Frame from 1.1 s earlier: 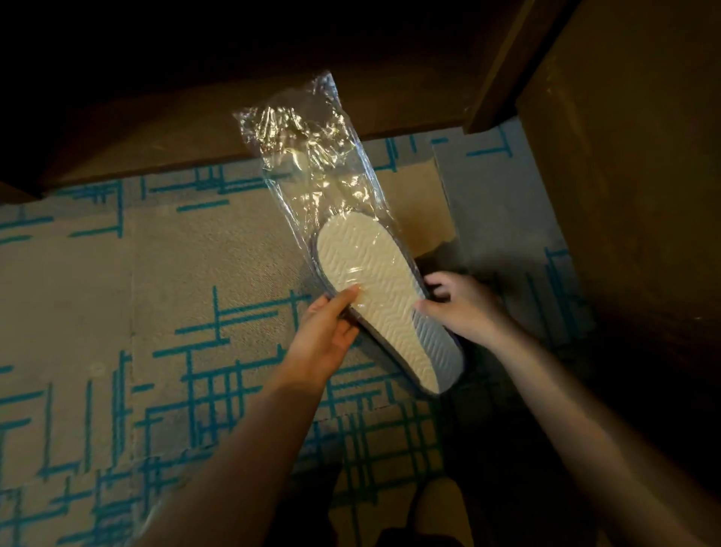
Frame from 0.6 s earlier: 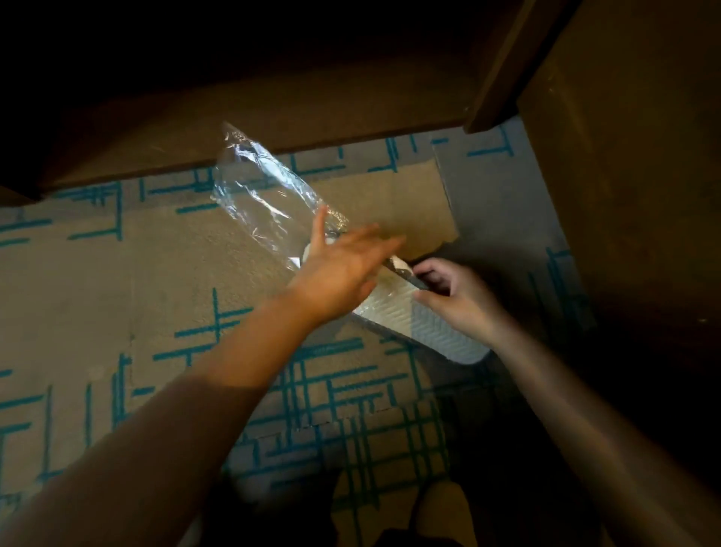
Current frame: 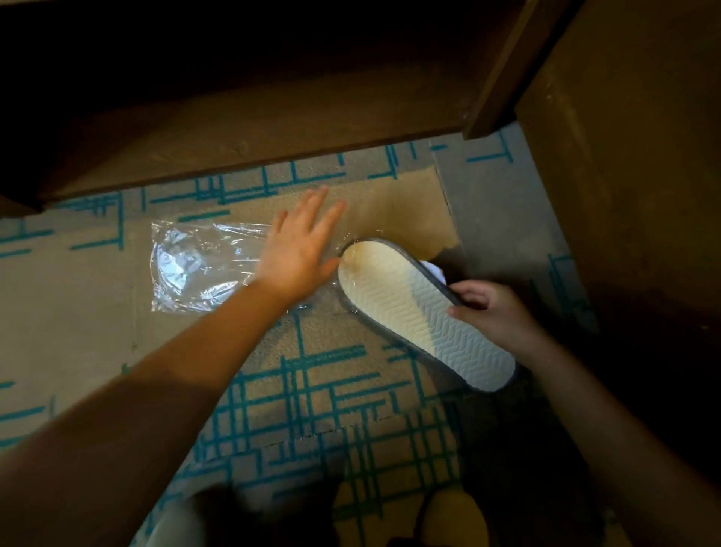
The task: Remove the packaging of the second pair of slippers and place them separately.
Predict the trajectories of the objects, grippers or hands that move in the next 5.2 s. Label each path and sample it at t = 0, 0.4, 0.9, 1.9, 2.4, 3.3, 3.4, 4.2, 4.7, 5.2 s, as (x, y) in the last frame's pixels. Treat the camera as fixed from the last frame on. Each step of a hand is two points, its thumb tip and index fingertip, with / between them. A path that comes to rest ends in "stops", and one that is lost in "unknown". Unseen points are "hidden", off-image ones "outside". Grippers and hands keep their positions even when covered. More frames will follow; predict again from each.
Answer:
clear plastic slipper bag: (248, 266) (271, 263) (299, 197) stops
white slipper with grey trim: (426, 315) (457, 296) (419, 312) (346, 331) (368, 346) (360, 332) (360, 333) (380, 300) (386, 320) (386, 312)
white slipper with grey trim: hidden hidden hidden (385, 324) (433, 277) (259, 373) (259, 378) (372, 390) (389, 395) (391, 395)
left hand: (338, 259)/(339, 207) (341, 331)/(332, 284) (326, 263)/(324, 253) (362, 380)/(355, 342) (384, 430)/(386, 432) (195, 369)/(197, 362) (194, 374)/(195, 367) (308, 397)/(294, 338) (336, 416)/(318, 369) (323, 425)/(327, 332)
right hand: (446, 308)/(443, 286) (482, 301)/(480, 285) (448, 320)/(446, 305) (407, 334)/(402, 314) (467, 290)/(464, 268) (365, 409)/(369, 342) (368, 398)/(373, 334) (425, 354)/(410, 305) (429, 346)/(401, 328) (402, 421)/(377, 335)

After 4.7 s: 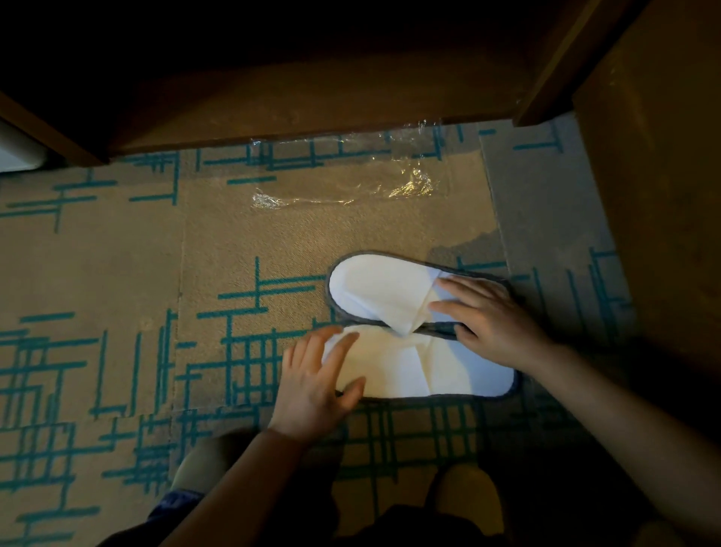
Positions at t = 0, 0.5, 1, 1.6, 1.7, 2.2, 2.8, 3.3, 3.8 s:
white slipper with grey trim: (417, 297) (419, 286) (442, 283) (463, 269) (467, 262) (474, 242) (484, 223) (488, 216) (491, 212)
white slipper with grey trim: (417, 364) (418, 365) (444, 350) (476, 340) (481, 331) (489, 307) (496, 285) (500, 277) (502, 272)
left hand: (363, 378)/(350, 332) (349, 386)/(362, 297) (388, 376)/(376, 293) (420, 371)/(437, 306) (427, 361)/(448, 298) (422, 349)/(438, 281) (427, 322)/(449, 255) (429, 313)/(454, 246) (435, 298)/(437, 250)
right hand: (459, 325)/(433, 305) (426, 392)/(408, 307) (473, 356)/(442, 297) (450, 347)/(469, 292) (455, 337)/(474, 284) (465, 311)/(483, 260) (464, 290)/(488, 241) (466, 282)/(491, 234) (471, 286)/(494, 242)

